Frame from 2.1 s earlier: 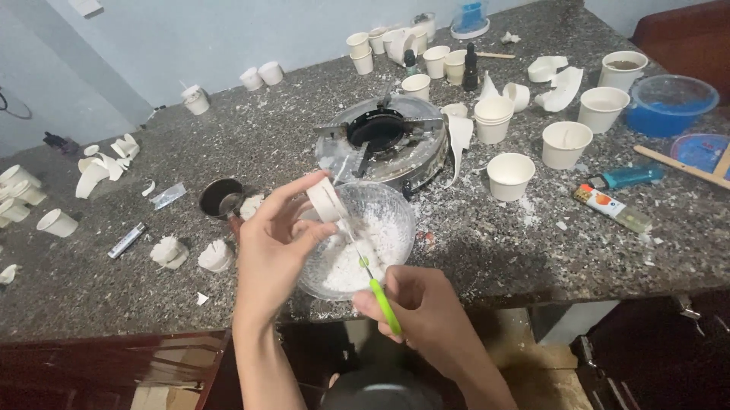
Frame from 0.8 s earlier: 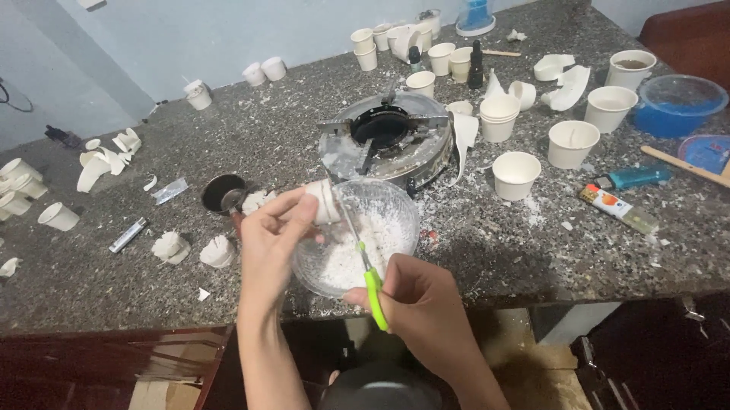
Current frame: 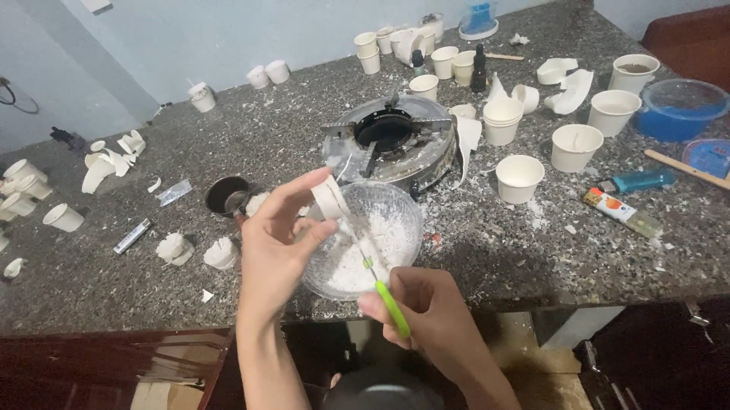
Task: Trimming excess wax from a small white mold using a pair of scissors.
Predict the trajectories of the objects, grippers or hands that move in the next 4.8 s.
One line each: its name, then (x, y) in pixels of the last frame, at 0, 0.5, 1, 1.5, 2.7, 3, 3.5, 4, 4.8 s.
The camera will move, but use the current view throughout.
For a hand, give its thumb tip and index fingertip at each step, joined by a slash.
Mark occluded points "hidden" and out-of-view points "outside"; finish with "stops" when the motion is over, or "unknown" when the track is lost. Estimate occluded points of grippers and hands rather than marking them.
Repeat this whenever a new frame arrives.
small white wax candle with wick: (330, 199) (340, 205) (327, 199) (371, 228) (310, 190) (322, 191) (335, 198) (315, 194) (316, 192)
green-handled scissors: (374, 274) (375, 274) (369, 274) (361, 267) (371, 270) (372, 269) (376, 267) (369, 267) (365, 270)
left hand: (340, 222)/(326, 176) (346, 228)/(341, 189) (331, 223)/(319, 173) (353, 219)/(372, 195) (307, 200)/(305, 164) (322, 209)/(317, 166) (340, 218)/(339, 176) (321, 212)/(313, 170) (316, 207)/(313, 169)
right hand: (357, 299)/(412, 321) (357, 299)/(404, 314) (376, 309)/(409, 319) (343, 307)/(399, 308) (357, 293)/(389, 323) (357, 289)/(394, 323) (365, 286)/(393, 325) (358, 295)/(393, 324) (350, 290)/(386, 330)

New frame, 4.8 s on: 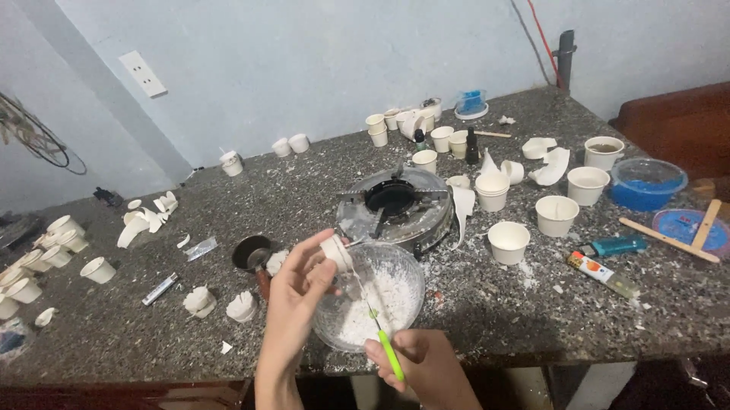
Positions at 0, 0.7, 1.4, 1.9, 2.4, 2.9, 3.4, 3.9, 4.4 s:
small white wax candle with wick: (336, 253) (350, 264) (338, 259) (338, 248) (362, 260) (332, 257) (340, 251) (331, 249) (333, 253)
green-handled scissors: (378, 325) (389, 325) (380, 323) (385, 326) (390, 323) (378, 323) (381, 323) (394, 316) (382, 325)
left hand: (336, 266)/(334, 233) (350, 272)/(351, 240) (331, 255)/(347, 268) (343, 265)/(331, 225) (365, 285)/(355, 234) (330, 264)/(326, 245) (327, 249)/(346, 256) (329, 254)/(325, 233) (319, 256)/(336, 237)
right hand: (364, 344)/(396, 384) (374, 342)/(399, 375) (370, 354)/(399, 387) (371, 356)/(422, 370) (376, 347)/(427, 363) (368, 358)/(411, 377) (372, 344)/(383, 371) (379, 334)/(405, 372) (368, 354)/(418, 375)

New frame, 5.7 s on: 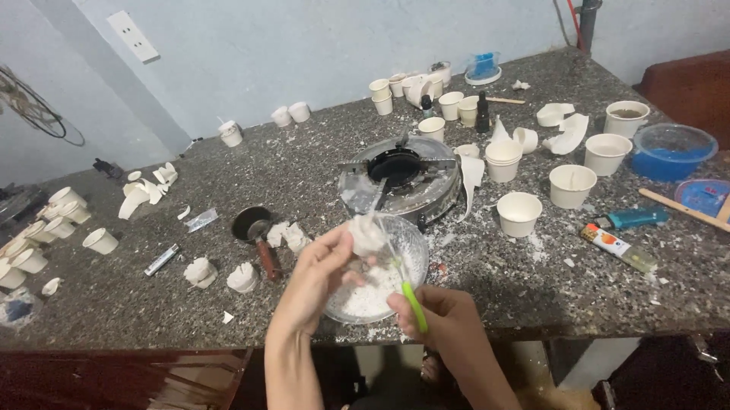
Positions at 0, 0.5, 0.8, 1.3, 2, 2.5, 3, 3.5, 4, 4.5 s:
small white wax candle with wick: (366, 235) (331, 231) (335, 234) (338, 238) (325, 235) (333, 245) (320, 238) (315, 248) (326, 248) (329, 239)
green-handled scissors: (404, 278) (383, 296) (382, 301) (382, 298) (371, 299) (371, 305) (372, 302) (368, 304) (365, 303) (369, 290)
left hand: (354, 242)/(376, 235) (308, 221)/(346, 220) (315, 222)/(350, 226) (322, 229)/(352, 245) (303, 221)/(341, 234) (320, 227)/(345, 236) (303, 230)/(334, 222) (301, 227)/(331, 231) (314, 230)/(338, 232) (307, 223)/(347, 231)
right hand: (386, 301)/(402, 325) (369, 324)/(431, 333) (366, 328)/(430, 336) (373, 330)/(433, 334) (367, 321)/(386, 350) (361, 336)/(412, 346) (363, 324)/(384, 352) (369, 335)/(418, 346) (366, 336)/(418, 341) (367, 309)/(394, 345)

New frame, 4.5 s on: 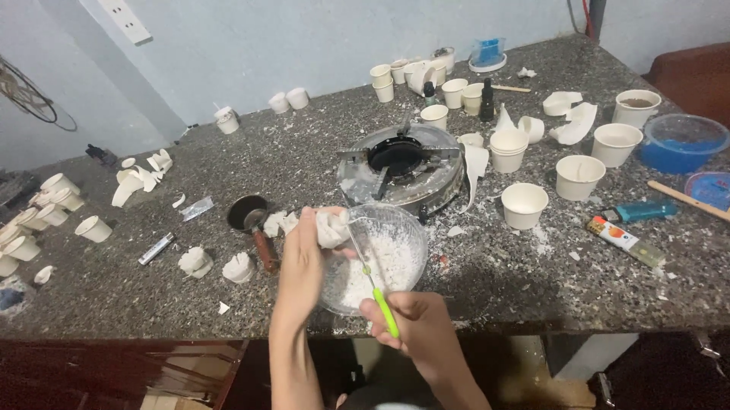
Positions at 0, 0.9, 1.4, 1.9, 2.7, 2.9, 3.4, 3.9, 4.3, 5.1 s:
small white wax candle with wick: (332, 229) (324, 214) (326, 215) (328, 216) (351, 212) (342, 209) (331, 222) (322, 234) (333, 233) (331, 234)
green-handled scissors: (372, 281) (375, 285) (381, 280) (380, 280) (400, 265) (394, 268) (378, 286) (367, 295) (369, 286) (366, 293)
left hand: (309, 212)/(350, 220) (313, 219)/(316, 182) (319, 230)/(320, 193) (327, 235)/(319, 195) (345, 229)/(350, 194) (328, 215)/(347, 194) (310, 203)/(341, 206) (312, 208)/(342, 234) (323, 211)/(348, 235) (320, 213)/(350, 225)
right hand: (369, 301)/(397, 337) (375, 300)/(382, 342) (388, 292)/(386, 335) (393, 288)/(385, 331) (431, 269)/(411, 314) (424, 271)/(401, 322) (364, 314)/(418, 335) (365, 326)/(414, 336) (357, 308)/(380, 335) (351, 323)/(410, 335)

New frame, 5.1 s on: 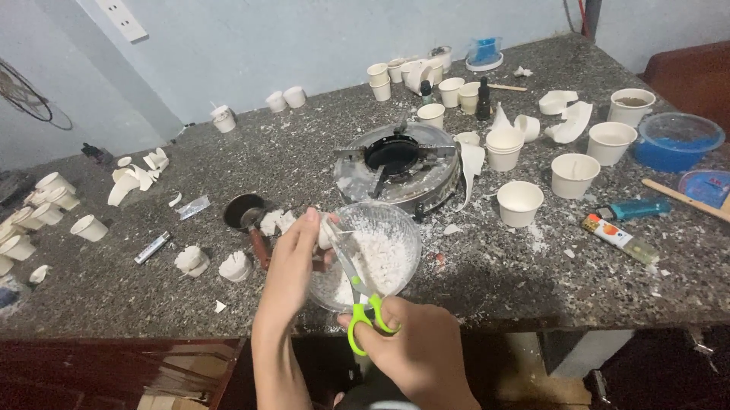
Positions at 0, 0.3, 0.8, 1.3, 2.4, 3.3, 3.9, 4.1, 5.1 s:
small white wax candle with wick: (326, 233) (327, 238) (323, 224) (316, 222) (325, 224) (328, 230) (322, 222) (325, 227) (339, 236)
green-handled scissors: (362, 293) (360, 296) (360, 288) (358, 295) (348, 305) (373, 298) (352, 304) (360, 299) (393, 292)
left hand: (315, 213)/(346, 224) (316, 218)/(338, 237) (303, 217)/(339, 207) (292, 212)/(327, 197) (308, 224)/(325, 200) (318, 240)/(337, 206) (307, 223)/(323, 199) (312, 226)/(330, 207) (339, 249)/(345, 214)
right hand: (347, 323)/(405, 335) (349, 328)/(406, 340) (347, 318)/(400, 339) (351, 329)/(403, 337) (335, 339)/(385, 359) (390, 303)/(391, 346) (360, 339)/(370, 366) (348, 328)/(373, 365) (410, 288)/(405, 348)

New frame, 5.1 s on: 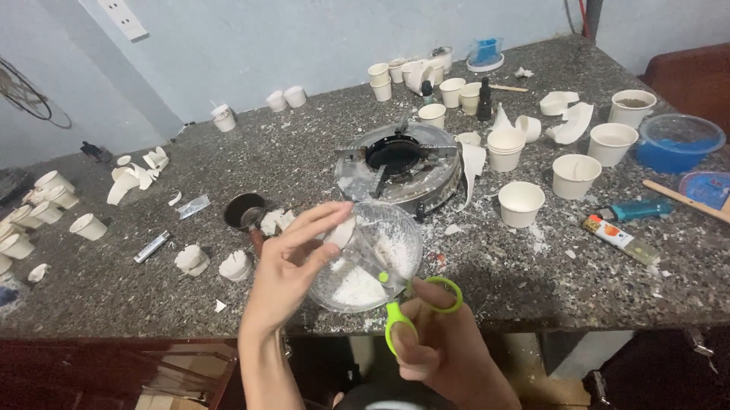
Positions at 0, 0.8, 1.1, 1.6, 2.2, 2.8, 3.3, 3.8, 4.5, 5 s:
small white wax candle with wick: (341, 232) (327, 227) (324, 220) (330, 220) (335, 228) (341, 235) (325, 228) (321, 224) (323, 228) (319, 218)
green-handled scissors: (395, 289) (363, 298) (356, 306) (367, 294) (369, 292) (377, 278) (368, 288) (358, 296) (363, 288) (359, 293)
left hand: (342, 246)/(347, 211) (324, 233)/(330, 202) (301, 210)/(324, 193) (327, 234)/(329, 193) (324, 226)/(343, 202) (324, 225)/(358, 222) (307, 213)/(345, 210) (306, 220)/(327, 198) (315, 231)/(331, 207) (311, 226)/(321, 194)
right hand: (412, 285)/(407, 345) (347, 332)/(381, 360) (341, 335)/(389, 364) (348, 324)/(415, 335) (347, 320)/(412, 332) (363, 308)/(421, 325) (357, 316)/(420, 323) (341, 326)/(403, 340) (350, 318)/(408, 335) (348, 324)/(404, 339)

